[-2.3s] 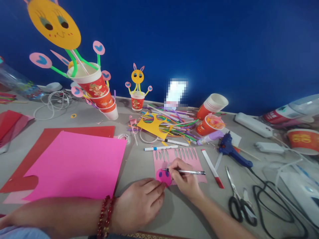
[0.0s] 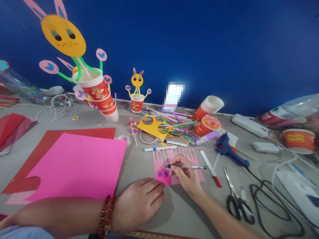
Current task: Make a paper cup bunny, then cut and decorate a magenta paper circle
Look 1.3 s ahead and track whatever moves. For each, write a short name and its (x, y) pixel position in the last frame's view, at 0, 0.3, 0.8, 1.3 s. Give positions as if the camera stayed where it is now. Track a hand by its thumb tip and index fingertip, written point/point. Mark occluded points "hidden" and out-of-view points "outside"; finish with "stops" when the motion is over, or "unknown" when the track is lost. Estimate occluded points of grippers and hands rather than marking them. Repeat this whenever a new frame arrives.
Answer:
right hand: (173, 166)/(173, 169) (177, 168)/(178, 173) (175, 170)/(176, 176) (174, 170)/(174, 175)

